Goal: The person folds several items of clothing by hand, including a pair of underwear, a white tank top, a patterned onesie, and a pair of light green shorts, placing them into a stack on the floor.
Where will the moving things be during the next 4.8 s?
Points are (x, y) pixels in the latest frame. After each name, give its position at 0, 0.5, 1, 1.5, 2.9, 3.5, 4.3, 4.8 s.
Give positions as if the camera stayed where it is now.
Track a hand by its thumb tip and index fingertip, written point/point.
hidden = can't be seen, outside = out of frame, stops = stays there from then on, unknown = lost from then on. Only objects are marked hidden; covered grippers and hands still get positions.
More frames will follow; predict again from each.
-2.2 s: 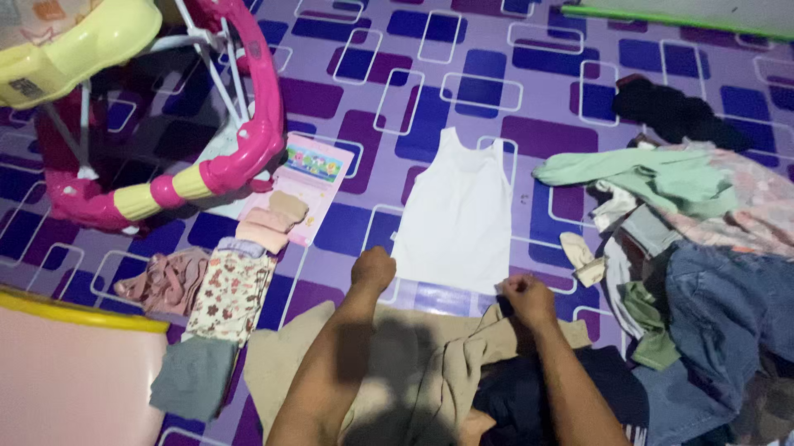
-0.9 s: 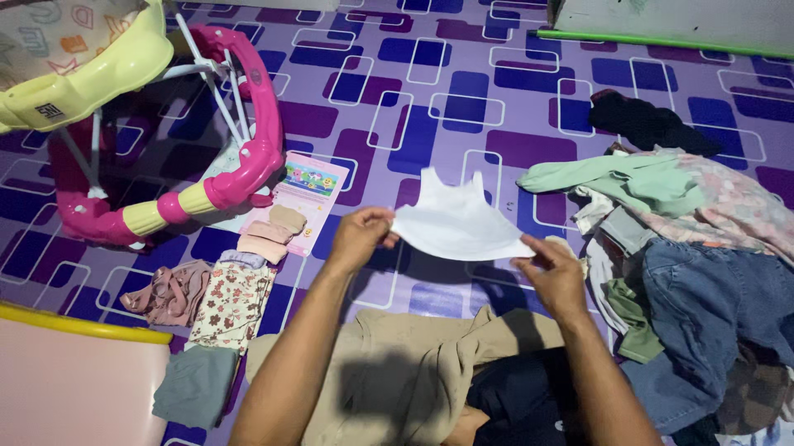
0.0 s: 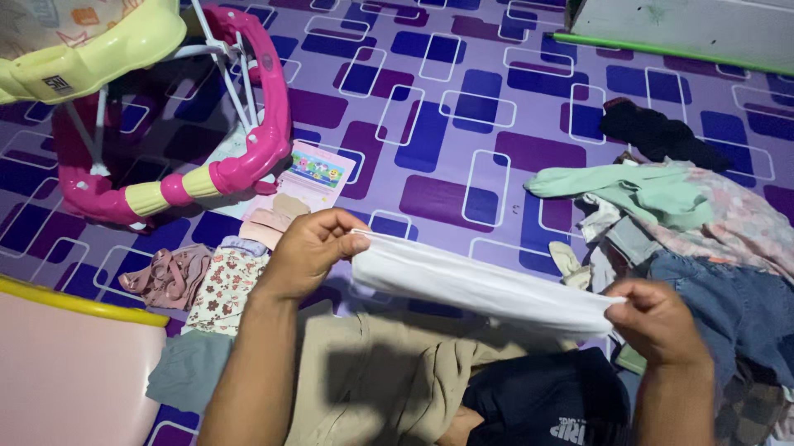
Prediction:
white tank top: (478, 287) (458, 278) (470, 304) (456, 316) (504, 290) (486, 253) (448, 251) (444, 250)
left hand: (364, 237)/(368, 234) (442, 246)/(442, 237) (468, 292)/(468, 280) (461, 290)/(460, 275) (465, 289)/(465, 280) (428, 253)/(420, 247) (346, 228)/(342, 229) (356, 219)/(346, 227)
right hand: (611, 306)/(606, 301) (494, 284)/(492, 275) (481, 316)/(472, 288) (473, 314)/(474, 286) (532, 227)/(530, 207) (575, 207)/(569, 197) (516, 283)/(515, 274) (404, 263)/(410, 254)

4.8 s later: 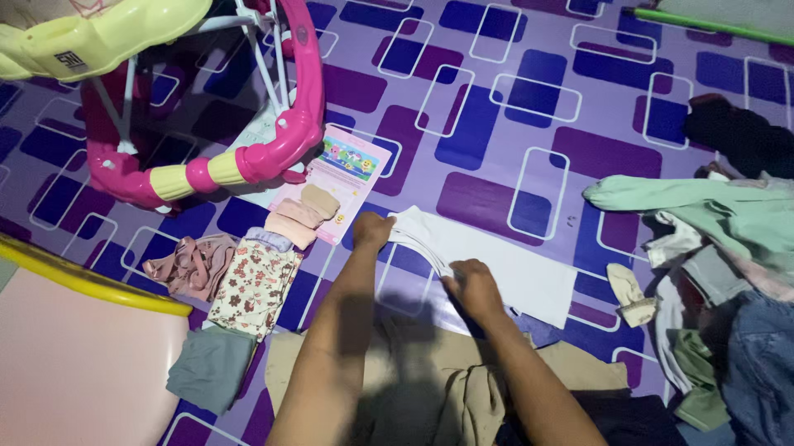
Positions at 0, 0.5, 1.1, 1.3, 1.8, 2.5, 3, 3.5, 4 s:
left hand: (394, 219)/(383, 225) (392, 206)/(390, 212) (394, 228)/(394, 223) (392, 225)/(388, 224) (376, 239)/(377, 238) (391, 238)/(383, 240) (374, 243)/(367, 237) (414, 253)/(407, 235) (450, 263)/(445, 253)
right hand: (446, 277)/(452, 267) (452, 261)/(451, 261) (444, 272)/(450, 266) (444, 273)/(450, 266) (444, 273)/(450, 266) (447, 268)/(452, 266) (439, 286)/(446, 279) (511, 275)/(538, 258) (501, 277)/(513, 260)

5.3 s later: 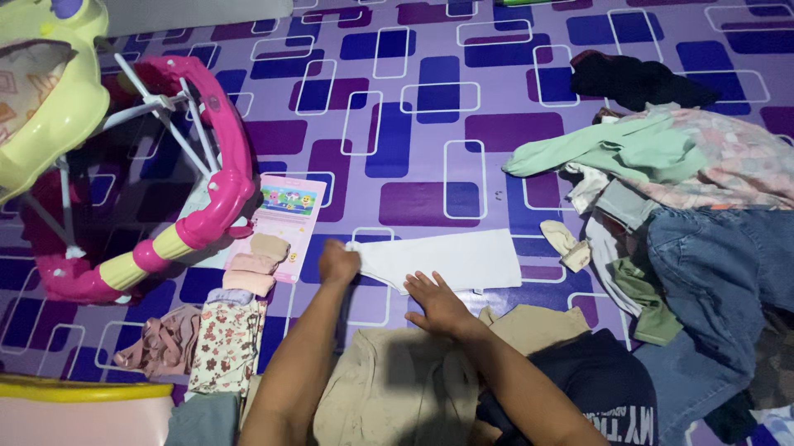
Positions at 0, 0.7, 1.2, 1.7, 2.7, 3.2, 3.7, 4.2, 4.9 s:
white tank top: (440, 260) (457, 254) (452, 255) (461, 252) (458, 260) (456, 257) (453, 256) (453, 249) (464, 249)
left hand: (351, 255)/(342, 249) (404, 269)/(396, 253) (410, 262)/(407, 261) (415, 256)/(403, 233) (422, 286)/(408, 263) (422, 280)/(416, 268) (419, 252)/(420, 227) (412, 240)/(415, 222) (425, 253)/(413, 230)
right hand: (408, 316)/(407, 282) (449, 259)/(460, 245) (457, 252)/(467, 238) (427, 261)/(428, 239) (460, 256)/(470, 243) (465, 253)/(469, 239) (452, 247)/(460, 241) (453, 237)/(458, 229) (433, 252)/(440, 227)

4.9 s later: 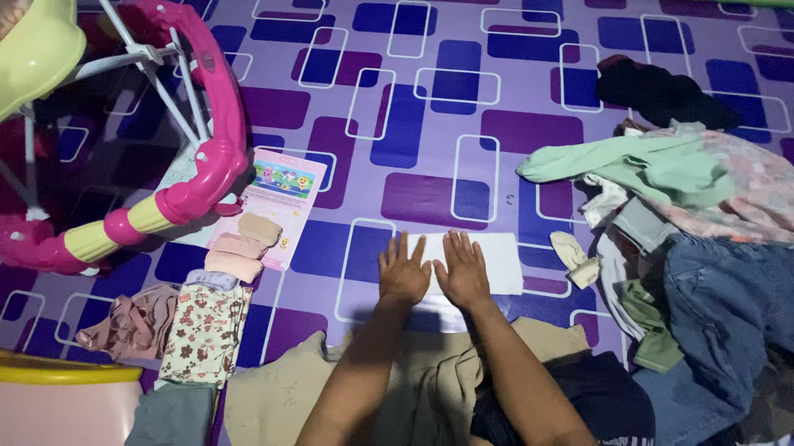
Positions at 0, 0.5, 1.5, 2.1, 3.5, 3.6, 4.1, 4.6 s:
white tank top: (471, 263) (456, 274) (471, 283) (465, 291) (443, 266) (425, 258) (213, 281) (97, 353)
left hand: (430, 263)/(419, 236) (409, 276)/(397, 277) (479, 297)/(477, 283) (478, 303)/(477, 275) (435, 259)/(438, 252) (413, 251)/(415, 241) (188, 302)/(208, 284) (93, 351)/(100, 327)
right hand: (438, 262)/(448, 236) (450, 282)/(464, 257) (490, 269)/(492, 264) (484, 276)/(484, 268) (447, 265)/(452, 253) (433, 262)/(428, 253) (238, 287)/(236, 265) (196, 402)/(207, 389)

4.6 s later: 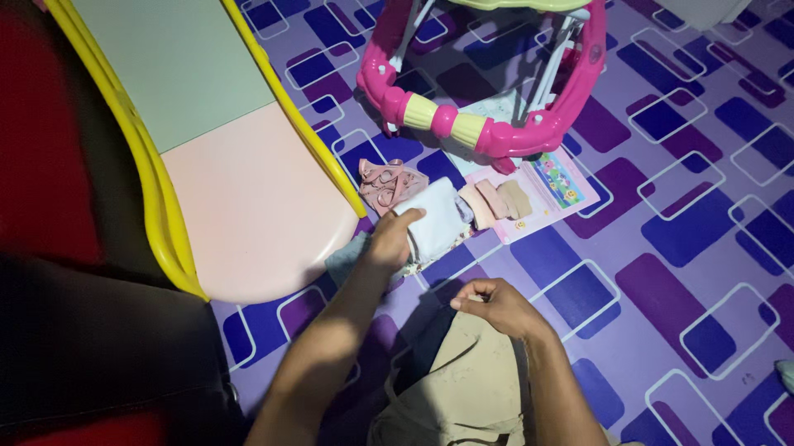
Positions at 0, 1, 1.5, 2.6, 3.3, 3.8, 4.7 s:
white tank top: (433, 218) (426, 226) (437, 247) stops
left hand: (423, 211)/(432, 199) (402, 222)/(392, 212) (442, 256)/(451, 230) (619, 420)/(632, 390) (608, 423)/(623, 389) (607, 436)/(628, 403) outside
right hand: (453, 307)/(456, 304) (452, 294)/(456, 293) (618, 375)/(621, 365) outside outside outside outside

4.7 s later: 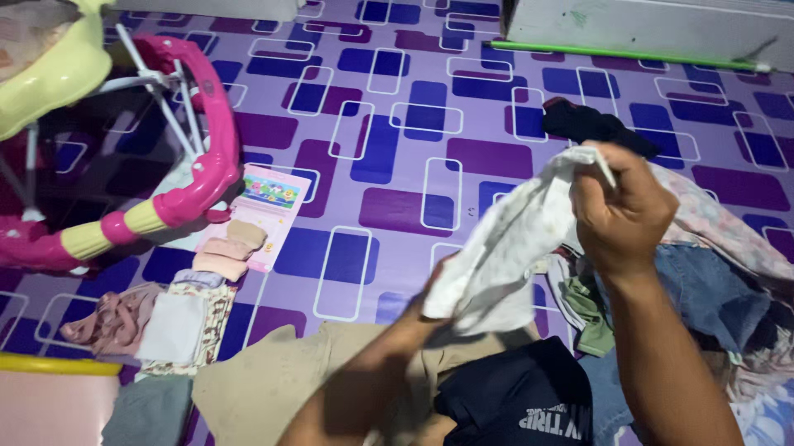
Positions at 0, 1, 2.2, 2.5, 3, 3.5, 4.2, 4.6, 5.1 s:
white patterned baby shirt with grey collar: (509, 248) (422, 294) (421, 285) (420, 280) (412, 199) (401, 255) (400, 258) (402, 260) (398, 253)
left hand: (487, 264)/(500, 240) (365, 299)/(366, 289) (346, 271)/(353, 262) (331, 227)/(329, 233) (327, 187)/(337, 182) (360, 284)/(355, 288) (344, 272)/(337, 273) (345, 214)/(340, 218) (355, 205)/(347, 214)
right hand: (594, 162)/(589, 158) (481, 270)/(485, 255) (487, 269)/(495, 257) (508, 232)/(513, 220) (487, 203)/(490, 192) (432, 319)/(435, 314) (438, 298)/(439, 294) (474, 244)/(480, 244) (467, 220)/(473, 227)

